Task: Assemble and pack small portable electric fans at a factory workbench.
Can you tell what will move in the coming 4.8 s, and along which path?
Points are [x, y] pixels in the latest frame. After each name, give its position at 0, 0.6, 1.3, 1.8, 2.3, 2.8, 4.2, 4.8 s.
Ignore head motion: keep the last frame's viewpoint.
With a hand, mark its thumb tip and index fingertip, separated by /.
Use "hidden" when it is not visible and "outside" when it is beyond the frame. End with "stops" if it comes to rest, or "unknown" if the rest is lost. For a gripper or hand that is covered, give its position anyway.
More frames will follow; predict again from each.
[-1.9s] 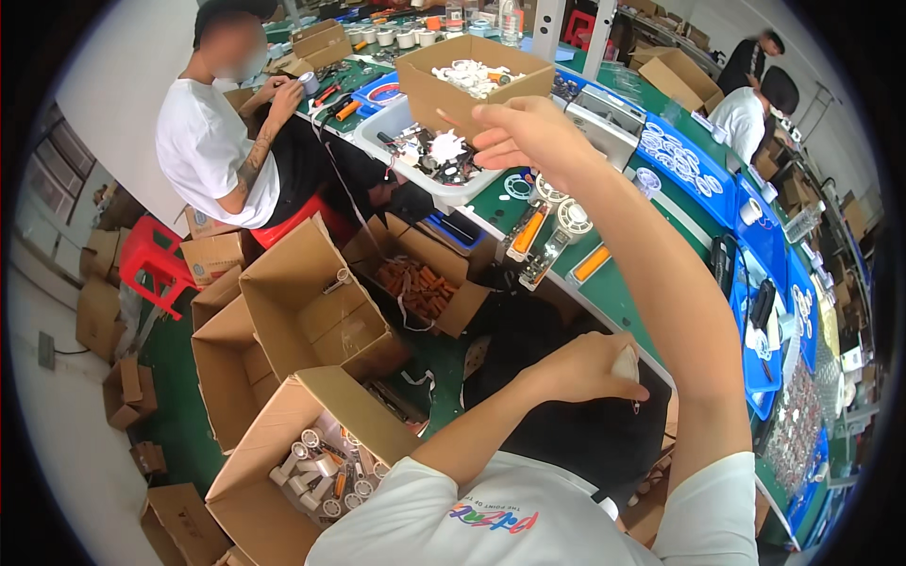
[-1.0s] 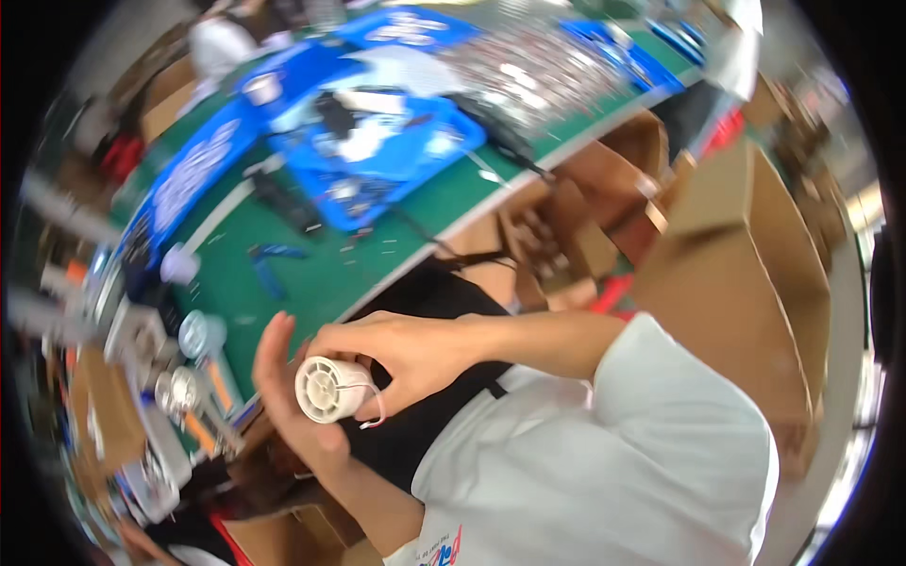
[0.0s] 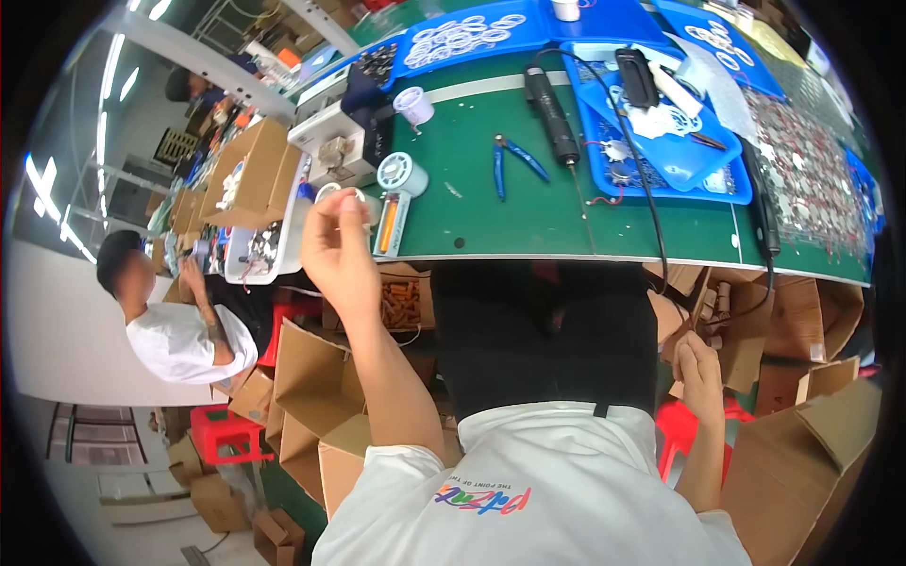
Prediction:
light blue fan head: [401, 174] [412, 170] [487, 183] [488, 195] [468, 193] [425, 183] [457, 195] [452, 194]
light blue fan handle: [389, 225] [405, 212] [468, 233] [440, 219] [457, 256] [468, 260] [476, 275] [475, 276]
orange cylindrical battery: [388, 226] [403, 214] [465, 237] [435, 220] [452, 259] [461, 259] [476, 275] [475, 277]
left hand: [350, 200]/[354, 192] [415, 216]/[392, 218] [476, 240]/[461, 239] [445, 227]/[436, 204] [440, 221]/[465, 229] [421, 223]/[459, 208] [438, 232]/[479, 230] [422, 224]/[465, 223]
right hand: [680, 345]/[679, 369] [567, 369]/[570, 360] [529, 250]/[528, 230] [516, 174]/[502, 142] [490, 205]/[439, 191] [450, 224]/[460, 215] [489, 321]/[471, 234] [482, 311]/[473, 248]

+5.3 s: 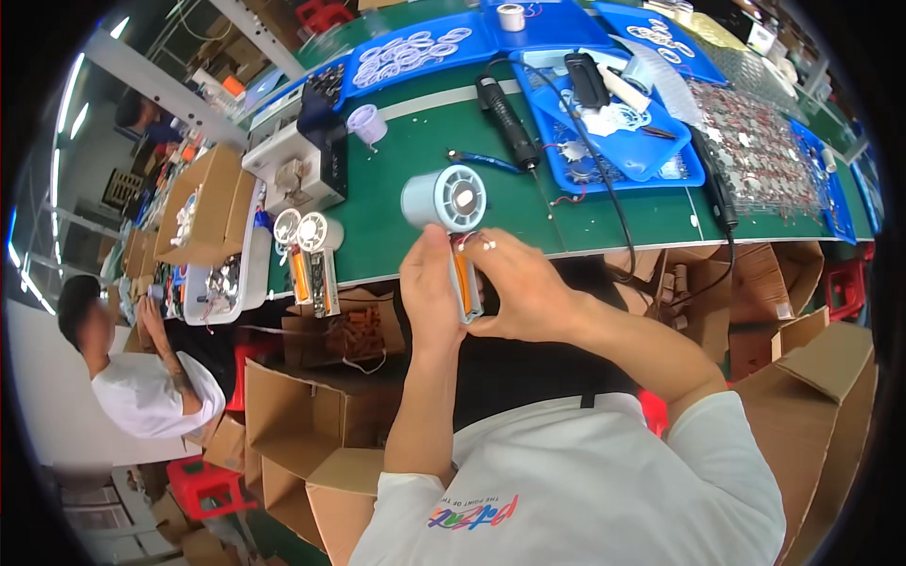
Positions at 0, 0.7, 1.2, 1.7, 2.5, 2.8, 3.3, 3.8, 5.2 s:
light blue fan head: [446, 198] [403, 200] [396, 180] [389, 166] stops
light blue fan handle: [466, 280] [438, 270] [413, 244] [411, 226] [431, 202] stops
orange cylindrical battery: [464, 282] [462, 285] [516, 251] [535, 242] [501, 244] [495, 249] [494, 261] [505, 266] [515, 287]
white adhesive foam strip: hidden hidden [507, 243] [532, 238] [504, 242] [504, 247] [495, 251] [513, 262] [521, 279]
left hand: [424, 227]/[465, 242] [372, 237]/[424, 232] [412, 198]/[424, 215] [403, 182]/[410, 218] [489, 246]/[493, 218] [497, 253]/[496, 227] [482, 256]/[489, 238] [495, 264]/[503, 248] [478, 270]/[489, 241]
right hand: [467, 314]/[460, 254] [460, 298]/[468, 265] [530, 266]/[550, 237] [554, 256]/[567, 209] [514, 273]/[527, 243] [520, 267]/[522, 245] [524, 277]/[516, 254] [511, 308]/[524, 279] [554, 340]/[530, 265]

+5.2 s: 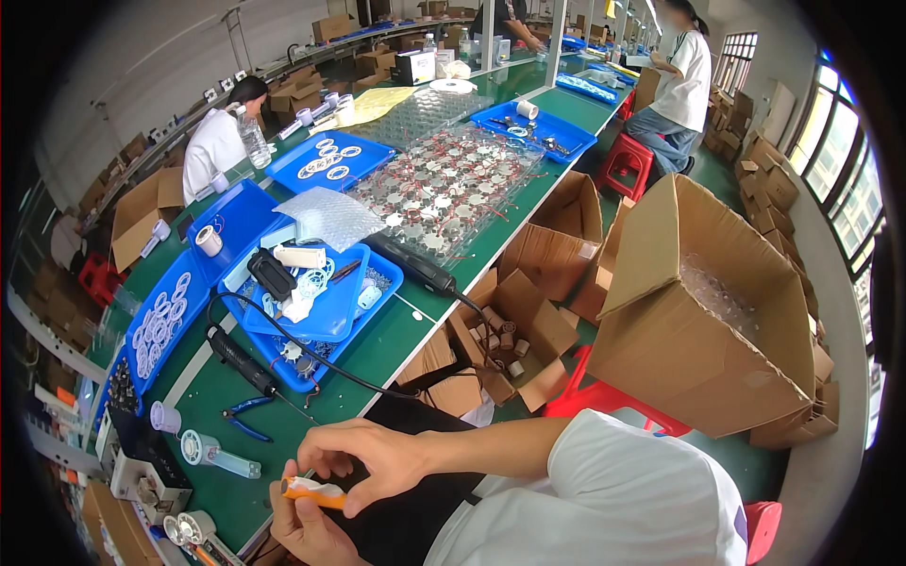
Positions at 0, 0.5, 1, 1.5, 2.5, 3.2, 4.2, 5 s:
orange cylindrical battery: [316, 495] [326, 487] [322, 485] [322, 480] [327, 472] [323, 475] [300, 478] [285, 498]
white adhesive foam strip: [316, 487] [311, 476] [318, 475] [326, 473] [324, 459] [322, 465] [319, 475] [354, 483]
left hand: [287, 500]/[286, 468] [302, 490]/[306, 463] [302, 483]/[303, 463] [308, 481]/[315, 461] [323, 474]/[311, 452] [323, 478]/[310, 457] [281, 484]/[282, 456] [262, 503]/[265, 475]
right hand: [354, 522]/[312, 475] [321, 492]/[337, 476] [317, 476]/[324, 468] [325, 468]/[327, 448] [327, 464]/[333, 457] [328, 464]/[332, 459] [327, 476]/[320, 471] [354, 475]/[340, 479]

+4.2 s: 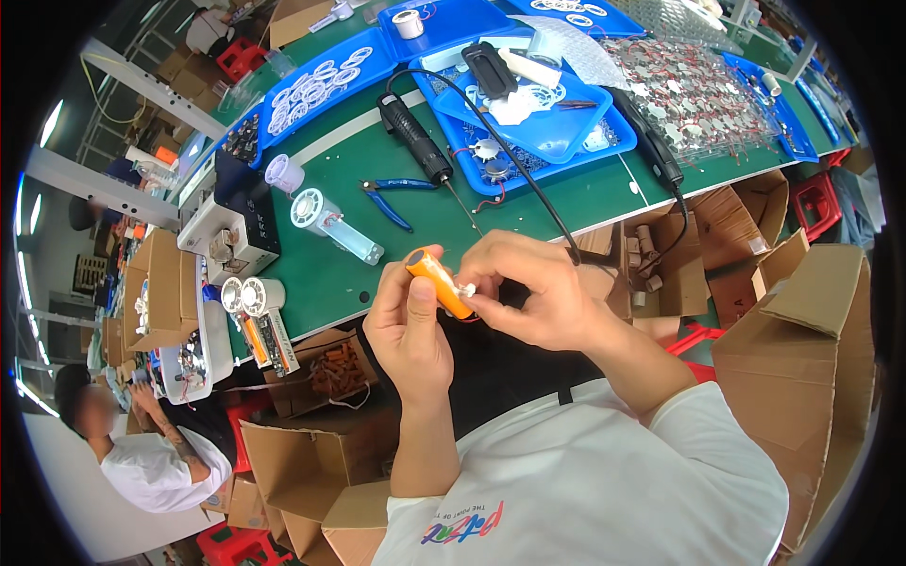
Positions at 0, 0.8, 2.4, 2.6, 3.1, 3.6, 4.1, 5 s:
light blue fan head: [311, 211] [311, 211] [311, 211] [311, 211] [311, 211] [311, 211] [311, 211] [435, 256]
light blue fan handle: [354, 242] [354, 242] [354, 242] [354, 242] [354, 242] [354, 242] [354, 242] [435, 204]
orange cylindrical battery: [439, 284] [401, 299] hidden hidden hidden hidden hidden hidden
white adhesive foam strip: [466, 290] [506, 319] hidden hidden hidden hidden hidden hidden
left hand: [415, 282]/[429, 251] [371, 295]/[389, 264] [457, 345]/[429, 321] [441, 335]/[423, 323] [125, 302]/[120, 301] [103, 316]/[101, 314] [305, 244]/[309, 242] [395, 227]/[390, 224]
right hand: [472, 296]/[472, 286] [512, 309]/[493, 306] [462, 311]/[448, 288] [456, 304]/[440, 293] [470, 318]/[456, 311] [466, 322]/[460, 324] [486, 306]/[507, 319] [426, 246]/[421, 193]

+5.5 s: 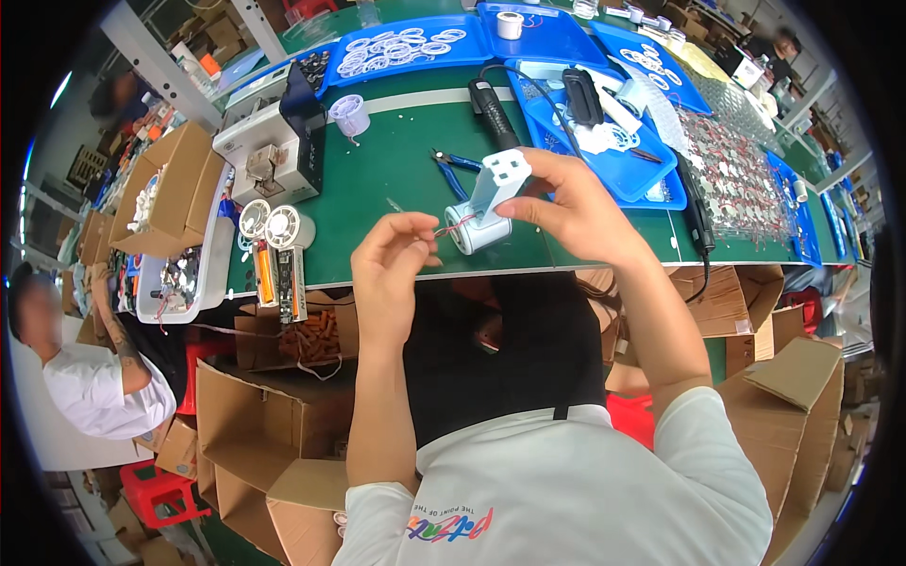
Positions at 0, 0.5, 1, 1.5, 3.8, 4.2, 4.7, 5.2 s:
light blue fan handle: [500, 181] [487, 198] [506, 204] [526, 232] stops
black electric screwdriver: [493, 116] [501, 128] [575, 89] [819, 221] [718, 227] [728, 222] [723, 224] [731, 229]
left hand: [432, 237]/[431, 223] [468, 242]/[458, 233] [479, 242]/[467, 234] [489, 253]/[482, 242] [493, 253]/[479, 249] stops
right hand: [502, 205]/[491, 180] [499, 136]/[497, 107] [549, 77]/[553, 59] unknown

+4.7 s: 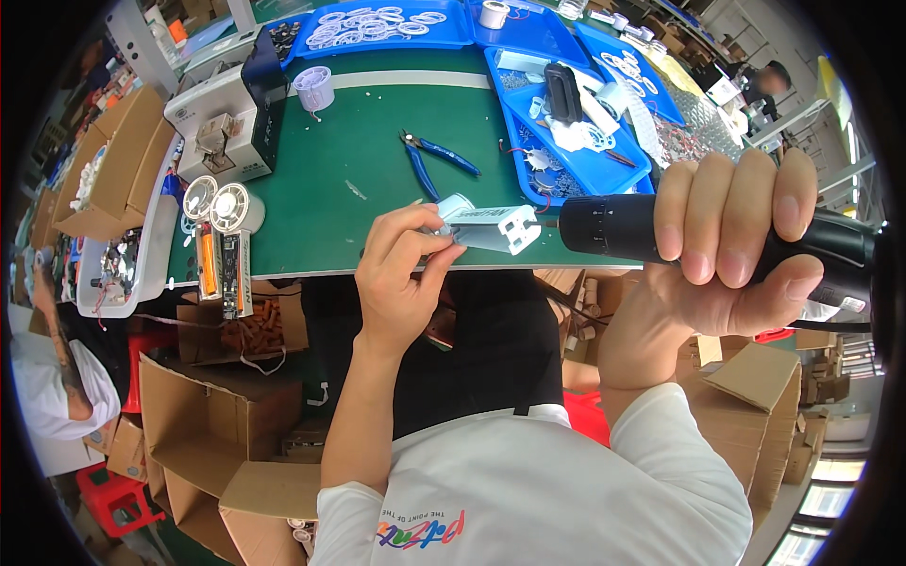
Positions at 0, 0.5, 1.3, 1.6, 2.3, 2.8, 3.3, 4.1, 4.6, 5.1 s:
light blue fan head: [454, 214] [452, 214] [447, 215] [445, 222] [418, 218] [421, 222] [405, 255] [349, 246] [321, 217] [323, 204]
light blue fan handle: [497, 229] [495, 230] [491, 231] [452, 194] [406, 181] [415, 190] [439, 248] [487, 275] [613, 239] [607, 355]
black electric screwdriver: [715, 236] [720, 241] [747, 227] [684, 113] [427, 122] [531, 128] stops
right hand: [814, 306]/[793, 221] [819, 312]/[798, 217] [852, 307]/[837, 217] [719, 45]/[683, 25] [401, 118]/[416, 104] [419, 153]/[421, 132] [467, 263]/[472, 231] [504, 305]/[498, 270] [613, 268]/[608, 228] [608, 371]/[605, 346]

